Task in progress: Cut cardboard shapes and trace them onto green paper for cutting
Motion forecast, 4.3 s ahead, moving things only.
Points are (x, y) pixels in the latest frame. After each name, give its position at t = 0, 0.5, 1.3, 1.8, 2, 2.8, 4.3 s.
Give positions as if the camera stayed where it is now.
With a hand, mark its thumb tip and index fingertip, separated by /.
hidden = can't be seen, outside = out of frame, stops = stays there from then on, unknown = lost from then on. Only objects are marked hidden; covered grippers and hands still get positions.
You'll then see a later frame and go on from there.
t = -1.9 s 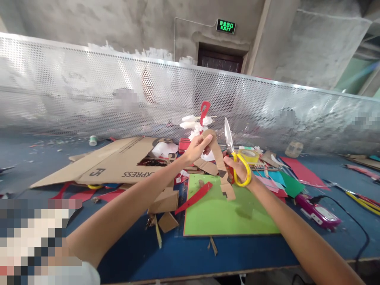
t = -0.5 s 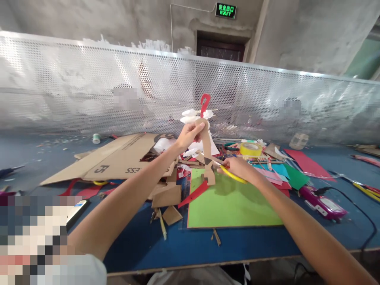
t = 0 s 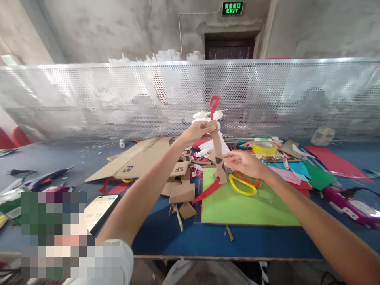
narrow brown cardboard cutout: (218, 153) (227, 154) (232, 154) (231, 148) (244, 139) (257, 146) (230, 159)
cardboard cutout with black print: hidden hidden (196, 151) (219, 169) (227, 161) (228, 162) (226, 165)
left hand: (216, 129)/(215, 129) (211, 131)/(211, 133) (198, 136)/(196, 137) (225, 153)/(225, 150) (229, 167)/(229, 154) (217, 159)/(218, 147) (204, 158)/(210, 151)
right hand: (224, 164)/(223, 160) (224, 164)/(225, 163) (226, 161)/(228, 158) (225, 157)/(229, 150) (231, 151)/(234, 144) (241, 144)/(241, 135) (237, 160)/(234, 152)

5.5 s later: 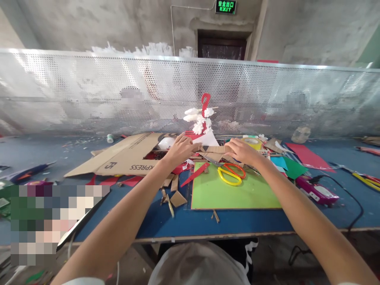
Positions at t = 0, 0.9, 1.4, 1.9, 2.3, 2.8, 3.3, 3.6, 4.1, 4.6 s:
narrow brown cardboard cutout: (216, 149) (214, 153) (215, 150) (204, 152) stops
cardboard cutout with black print: (214, 158) (214, 158) (214, 158) (214, 158) (214, 158) (214, 158) (214, 158) (214, 158) (211, 157) (222, 155)
curved red paper strip: (195, 174) (195, 174) (195, 174) (195, 174) (195, 174) (195, 174) (181, 169) (181, 170) (181, 172) (181, 174)
right hand: (225, 153)/(224, 148) (223, 156)/(225, 153) (226, 154)/(224, 149) (240, 145)/(237, 140) (228, 155)/(225, 144) (224, 157)/(222, 152) (227, 157)/(226, 152) (232, 158)/(223, 151) (216, 161)/(210, 158) (204, 182)/(195, 178)

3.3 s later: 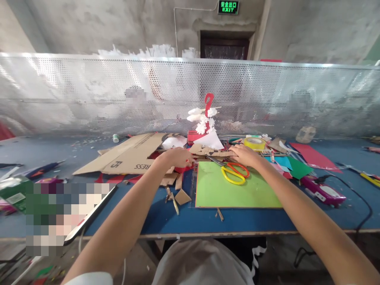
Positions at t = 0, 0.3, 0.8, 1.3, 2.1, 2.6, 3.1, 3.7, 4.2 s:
left hand: (191, 164)/(191, 167) (199, 163)/(201, 161) (204, 164)/(204, 161) (202, 166)/(205, 164) (198, 167)/(203, 161) (201, 166)/(202, 160) (204, 165)/(203, 160) (199, 166)/(203, 161) (204, 166)/(203, 162)
right hand: (230, 157)/(230, 152) (236, 158)/(226, 151) (220, 161)/(214, 157) (207, 181)/(199, 177) (211, 175)/(206, 176) stops

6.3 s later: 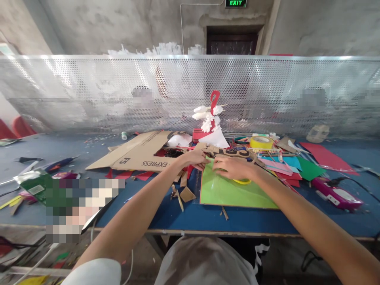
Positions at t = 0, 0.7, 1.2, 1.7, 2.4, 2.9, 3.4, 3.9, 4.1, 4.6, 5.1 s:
light green paper sheet: (236, 189) (232, 186) (232, 186) (231, 187) (227, 187) (235, 188) (234, 189) (229, 189) (229, 189) (207, 163) (178, 127)
left hand: (211, 165)/(206, 164) (206, 170)/(204, 164) (204, 178)/(212, 170) (202, 180)/(204, 173) (200, 173)/(204, 168) (209, 176)/(208, 171) (205, 173)/(204, 168) (203, 172)/(205, 169) (200, 170)/(203, 167) unknown
right hand: (217, 172)/(213, 173) (216, 168)/(214, 172) (219, 169)/(216, 172) (218, 175)/(208, 166) (218, 168)/(210, 160) (215, 161)/(209, 161) (218, 159)/(214, 162) (217, 161)/(214, 164) (216, 160)/(214, 163) (215, 156)/(216, 161) (223, 127)/(214, 125)

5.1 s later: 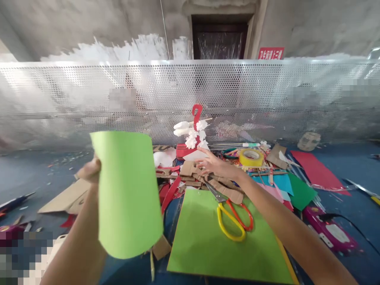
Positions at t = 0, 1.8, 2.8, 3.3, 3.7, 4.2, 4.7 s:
light green paper sheet: (128, 194) (213, 157) (225, 158) (219, 161) (209, 155) (180, 154) hidden
light green paper sheet: hidden hidden hidden hidden (222, 158) (229, 165) (256, 153)
left hand: (111, 153)/(126, 146) (178, 145)/(176, 143) unknown
right hand: (202, 161)/(195, 149) (233, 135)/(234, 135) (243, 137)/(243, 138) (236, 137)/(238, 140) (233, 137)/(234, 141) (239, 144)/(238, 145) (278, 147)/(277, 143)

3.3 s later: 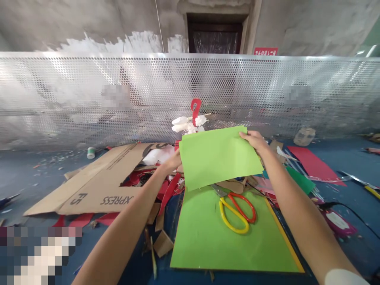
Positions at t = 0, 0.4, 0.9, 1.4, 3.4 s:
light green paper sheet: (218, 157) (209, 151) (180, 150) hidden (174, 187)
light green paper sheet: hidden (223, 153) (229, 161) (255, 150) (231, 193)
right hand: (236, 132)/(238, 135) (233, 133)/(234, 137) (239, 139)/(237, 141) (276, 143)/(275, 138) (200, 163)/(183, 167)

